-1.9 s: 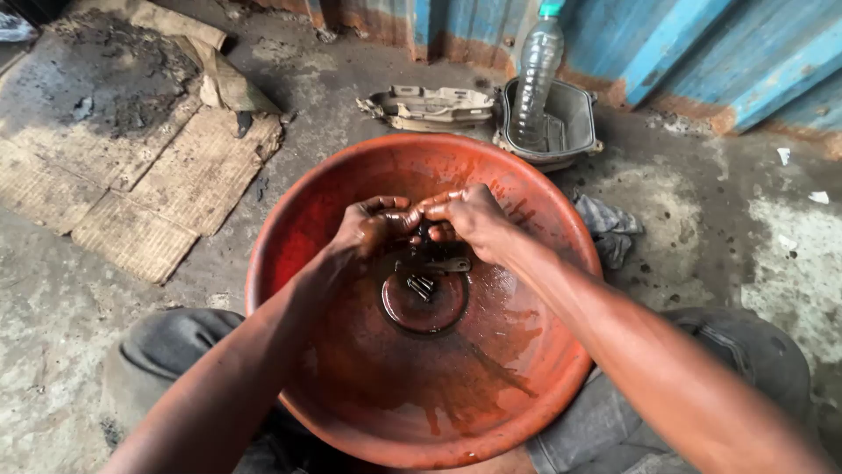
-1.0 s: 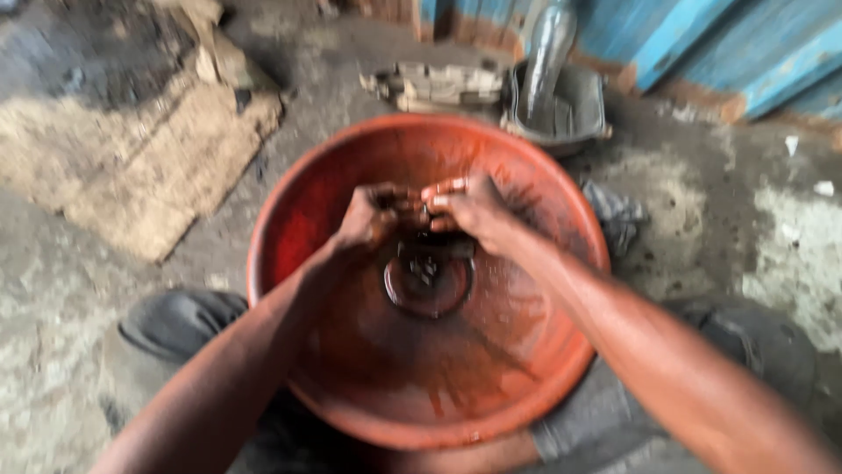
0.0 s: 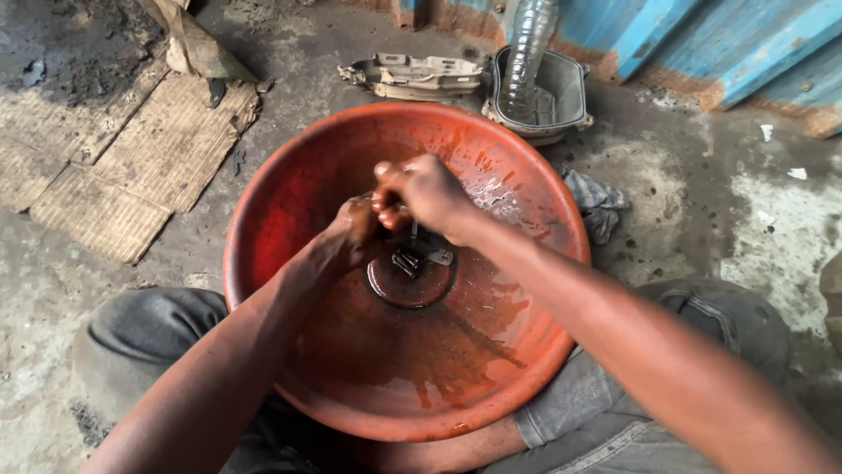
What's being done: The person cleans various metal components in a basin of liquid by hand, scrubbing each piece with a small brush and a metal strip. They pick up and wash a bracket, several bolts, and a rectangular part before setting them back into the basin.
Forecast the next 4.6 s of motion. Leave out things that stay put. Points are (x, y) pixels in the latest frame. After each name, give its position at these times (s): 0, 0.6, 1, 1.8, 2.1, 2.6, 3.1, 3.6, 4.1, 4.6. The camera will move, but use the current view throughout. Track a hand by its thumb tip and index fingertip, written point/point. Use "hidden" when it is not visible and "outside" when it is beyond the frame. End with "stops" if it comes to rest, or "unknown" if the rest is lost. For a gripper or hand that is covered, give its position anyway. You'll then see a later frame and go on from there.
small dark metal part: (396, 210) (397, 216) (387, 216) (394, 242) (397, 253) (359, 204) (361, 212) (366, 209) (377, 211) (382, 207)
scrap of gray and white scrubbing paper: hidden hidden hidden hidden (434, 293) (416, 204) (403, 201) (421, 209) (441, 208) (423, 208)
left hand: (392, 192)/(388, 197) (389, 185)/(412, 199) (384, 193)/(400, 196) (373, 173)/(381, 211) (404, 197)/(423, 264) (352, 173)/(366, 191) (358, 169)/(367, 194) (370, 199)/(380, 208) (383, 197)/(385, 200) (385, 197)/(383, 188)
right hand: (385, 171)/(385, 202) (406, 207)/(393, 200) (436, 206)/(419, 201) (423, 186)/(420, 202) (403, 228)/(411, 262) (412, 206)/(408, 170) (438, 225)/(414, 187) (422, 227)/(424, 199) (448, 218)/(440, 190) (438, 219)/(430, 215)

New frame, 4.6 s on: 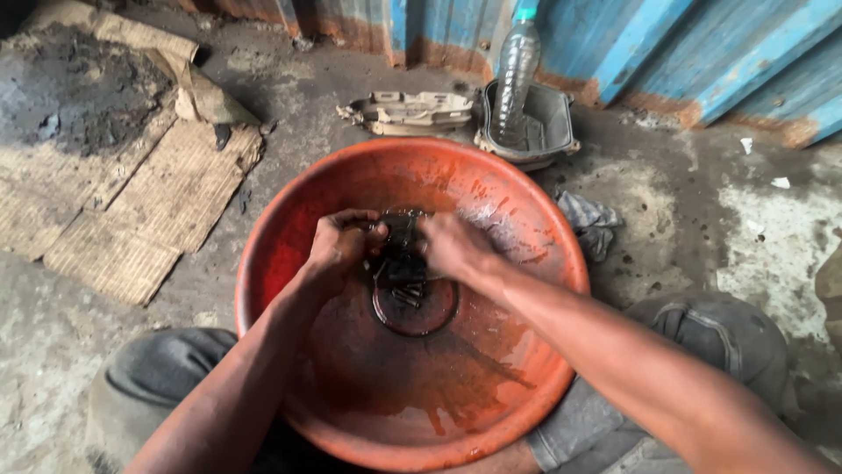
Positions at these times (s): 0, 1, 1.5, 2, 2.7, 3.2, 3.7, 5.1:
scrap of gray and white scrubbing paper: (418, 237) (421, 225) (408, 221) (413, 224) (398, 224) (405, 219) (425, 216) (387, 227)
left hand: (382, 229)/(380, 220) (379, 239)/(384, 231) (386, 238)/(392, 242) (380, 235)/(388, 241) (375, 233)/(394, 242) (377, 226)/(397, 233) (361, 223)/(383, 221) (363, 211)/(393, 234)
right hand: (434, 247)/(426, 243) (416, 234)/(430, 224) (404, 231)/(418, 221) (407, 230)/(424, 219) (392, 230)/(403, 228) (390, 221)/(402, 221) (422, 223)/(434, 218) (384, 244)/(376, 220)

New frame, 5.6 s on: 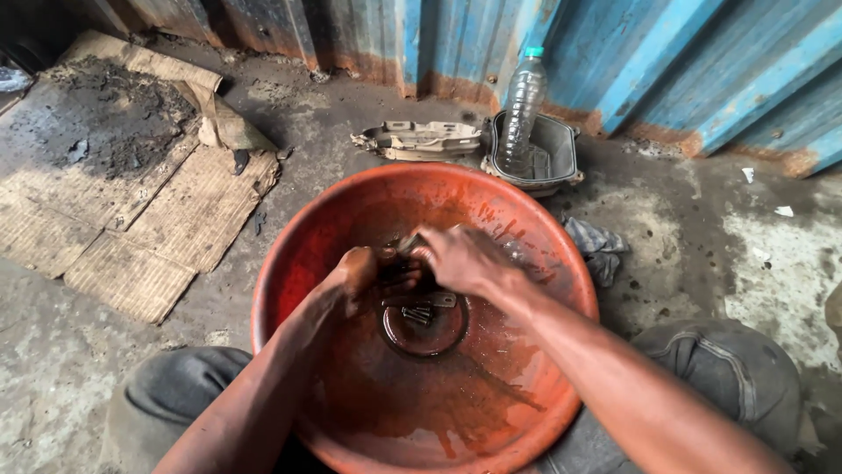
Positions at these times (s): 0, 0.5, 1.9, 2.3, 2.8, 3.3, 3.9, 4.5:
scrap of gray and white scrubbing paper: (410, 245) (442, 241) (427, 237) (432, 255) (422, 242) (416, 252) (433, 262) (409, 246)
left hand: (392, 250)/(413, 261) (392, 280)/(380, 266) (392, 252)/(403, 238) (401, 261)/(404, 256) (391, 265)/(396, 253) (396, 267)/(400, 254) (392, 266)/(378, 261) (396, 260)/(398, 267)
right hand: (425, 250)/(421, 230) (449, 249)/(453, 221) (439, 244)/(444, 235) (439, 266)/(449, 259) (420, 244)/(429, 245) (414, 265)/(425, 251) (435, 274)/(446, 266) (415, 255)/(419, 241)

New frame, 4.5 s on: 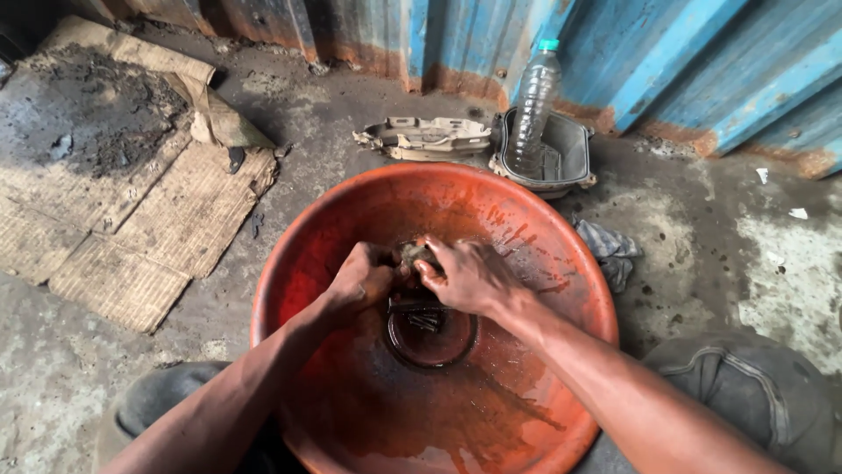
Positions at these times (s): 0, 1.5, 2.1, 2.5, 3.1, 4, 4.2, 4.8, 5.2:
scrap of gray and white scrubbing paper: (420, 255) (448, 246) (454, 246) (447, 258) (416, 257) (436, 260) (446, 236) (428, 248) (440, 242)
left hand: (405, 269)/(408, 277) (407, 268)/(407, 272) (403, 270)/(405, 275) (404, 276)/(404, 282) (398, 276)/(397, 270) (401, 276)/(405, 278) (406, 275)/(404, 272) (402, 285)/(408, 271) (402, 282)/(390, 268)
right hand: (426, 265)/(430, 249) (456, 258)/(464, 245) (457, 253)/(464, 240) (455, 267)/(457, 253) (420, 269)/(425, 259) (442, 265)/(449, 257) (452, 248)/(458, 239) (422, 256)/(437, 258) (430, 251)/(454, 266)

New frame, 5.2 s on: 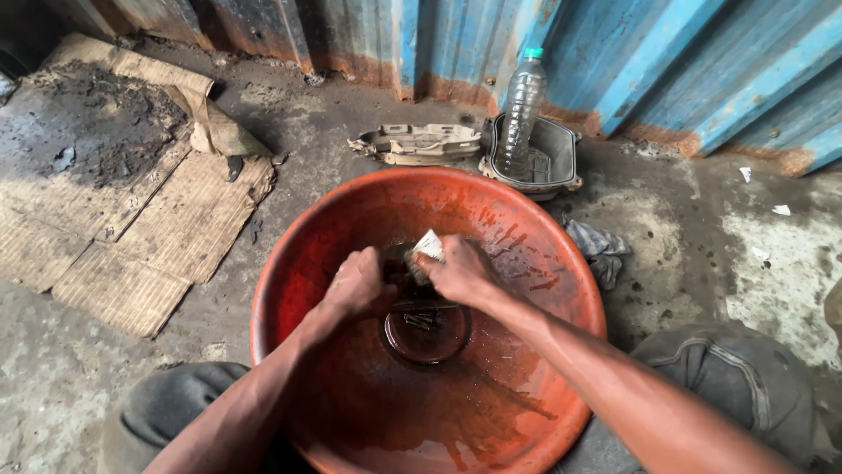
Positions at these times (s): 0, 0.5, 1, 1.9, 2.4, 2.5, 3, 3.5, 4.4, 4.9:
small dark metal part: (395, 273) (390, 274) (384, 279) (382, 285) (390, 279) (389, 275) (397, 275) (403, 282) stops
flat metal strip with hole: (421, 305) (421, 305) (421, 305) (421, 305) (451, 277) (446, 265) (444, 230) (422, 243) (415, 245) (406, 252)
scrap of gray and white scrubbing paper: (426, 249) (418, 273) (415, 267) (440, 264) (435, 262) (431, 259) (436, 264) (410, 268) hidden hidden
left hand: (390, 289)/(379, 275) (381, 273)/(377, 265) (376, 278)/(379, 266) (379, 293)/(387, 277) (394, 284)/(397, 280) (395, 281)/(398, 282) (404, 275)/(407, 282) (410, 282)/(415, 287) (409, 288)/(409, 290) (405, 295)/(408, 282)
right hand: (417, 258)/(441, 272) (416, 279)/(432, 280) (429, 305)/(411, 270) (450, 318)/(449, 305) (451, 258)/(455, 250) (446, 270)/(452, 248) (432, 255)/(432, 217) (409, 264)/(408, 251) (409, 265)/(409, 251) (406, 272)/(407, 259)

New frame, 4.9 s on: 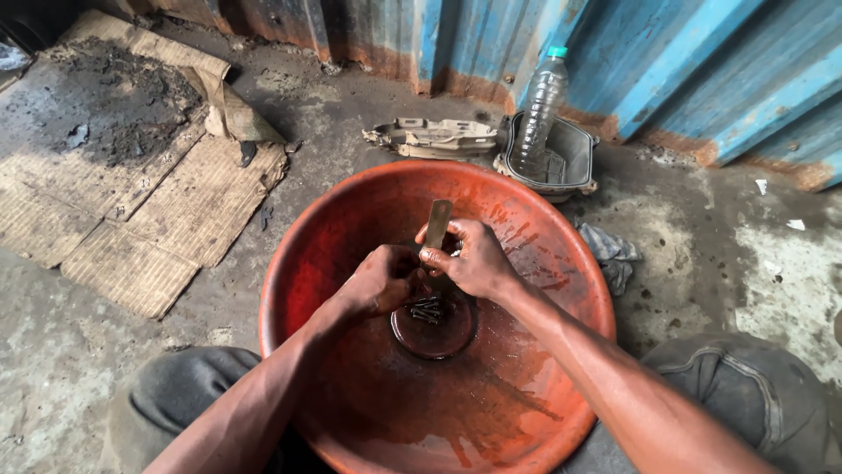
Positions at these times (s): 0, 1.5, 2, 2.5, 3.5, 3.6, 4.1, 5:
small dark metal part: (418, 273) (417, 276) (416, 275) (418, 274) hidden hidden (411, 265) (398, 261)
flat metal strip with hole: (435, 232) (438, 236) (433, 237) (435, 238) (443, 250) (449, 246) (455, 228) (430, 242)
left hand: (421, 280)/(424, 268) (418, 281)/(430, 283) (409, 283)/(424, 285) (415, 279)/(429, 282) (402, 317)/(406, 311) (408, 312)/(415, 300) (418, 269)/(421, 274) (404, 261)/(423, 252)
right hand: (423, 258)/(424, 245) (426, 258)/(424, 246) (422, 259)/(422, 246) (423, 254)/(424, 245) (443, 274)/(448, 265) (450, 267)/(455, 261) (437, 257)/(436, 252) (420, 258)/(421, 255)

